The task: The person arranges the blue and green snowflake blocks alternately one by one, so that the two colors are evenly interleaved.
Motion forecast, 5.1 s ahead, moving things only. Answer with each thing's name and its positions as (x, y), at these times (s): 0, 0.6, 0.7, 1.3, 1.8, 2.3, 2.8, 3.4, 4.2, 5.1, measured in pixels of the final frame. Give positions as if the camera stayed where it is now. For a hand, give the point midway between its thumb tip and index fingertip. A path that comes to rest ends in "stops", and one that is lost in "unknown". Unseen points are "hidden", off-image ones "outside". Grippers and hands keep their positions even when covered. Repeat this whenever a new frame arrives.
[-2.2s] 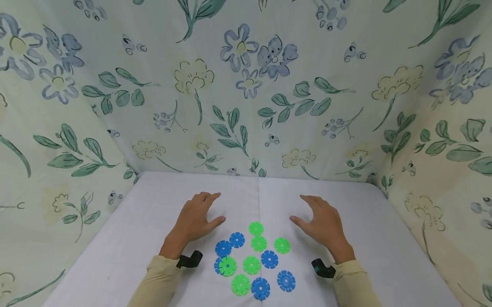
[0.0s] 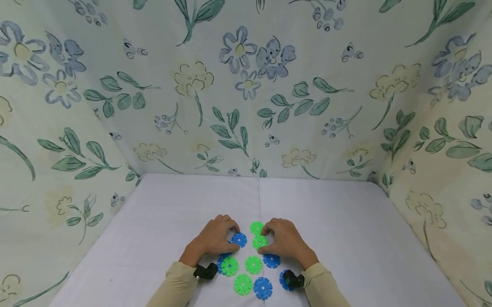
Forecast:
blue snowflake block: (239, 240) (240, 241) (240, 241) (239, 238) (237, 229) (219, 205) (205, 193) (205, 200) (209, 203) (210, 205)
green snowflake block: (260, 242) (260, 242) (260, 242) (258, 242) (259, 238) (252, 214) (232, 205) (225, 203) stops
left hand: (243, 241) (243, 242) (243, 242) (244, 239) (240, 230) (222, 207) (206, 194) (207, 200) (211, 204) (211, 205)
right hand: (263, 245) (263, 244) (263, 244) (264, 242) (265, 232) (258, 210) (240, 203) (232, 201) (235, 202) (234, 205)

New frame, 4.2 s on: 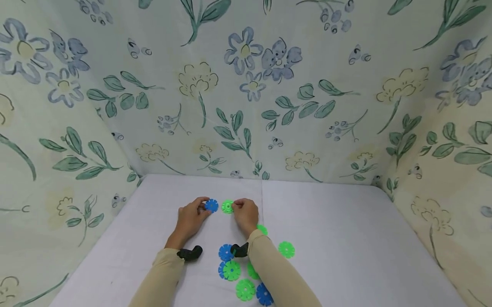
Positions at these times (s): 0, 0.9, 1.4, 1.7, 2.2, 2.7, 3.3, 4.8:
right hand: (237, 205) (236, 208) (234, 207) (234, 203) (250, 196) (268, 219) (282, 245) (277, 264)

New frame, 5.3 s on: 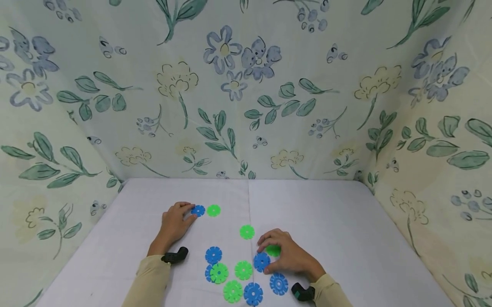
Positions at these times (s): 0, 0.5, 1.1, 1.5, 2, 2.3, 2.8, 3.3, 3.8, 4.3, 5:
blue snowflake block: (261, 262) (261, 260) (262, 245) (264, 231) (255, 214) (249, 207) (236, 206) (232, 209) (231, 210) stops
right hand: (264, 263) (263, 260) (265, 246) (267, 233) (258, 214) (253, 207) (239, 205) (235, 207) (234, 211) stops

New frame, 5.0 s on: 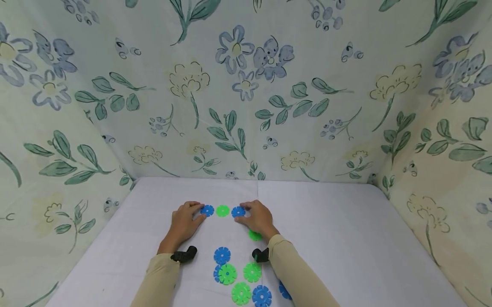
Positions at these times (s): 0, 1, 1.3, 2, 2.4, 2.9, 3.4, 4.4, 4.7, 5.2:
right hand: (241, 213) (259, 196) (268, 203) (274, 221) (275, 229) (270, 232) (261, 235) stops

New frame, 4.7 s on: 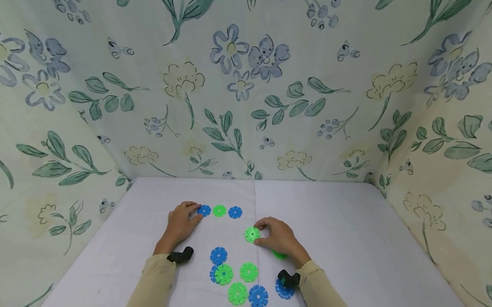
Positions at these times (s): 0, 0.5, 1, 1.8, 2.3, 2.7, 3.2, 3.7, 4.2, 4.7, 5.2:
green snowflake block: (252, 235) (251, 235) (251, 236) (258, 222) (256, 209) (254, 209) (252, 213) stops
right hand: (258, 236) (257, 236) (258, 236) (266, 220) (264, 209) (263, 209) (261, 213) (260, 212) (260, 212) (261, 211) (264, 204)

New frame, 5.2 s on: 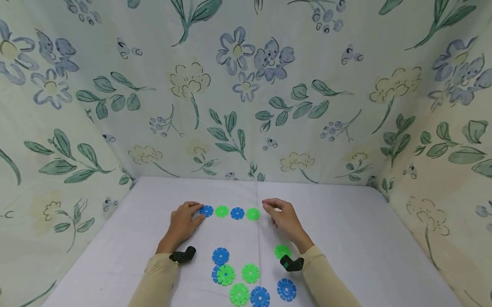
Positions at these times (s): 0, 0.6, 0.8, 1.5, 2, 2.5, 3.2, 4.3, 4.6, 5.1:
right hand: (267, 205) (284, 221) (289, 231) (290, 267) (291, 287) (291, 289) (291, 290) (291, 292) (291, 291) (293, 283)

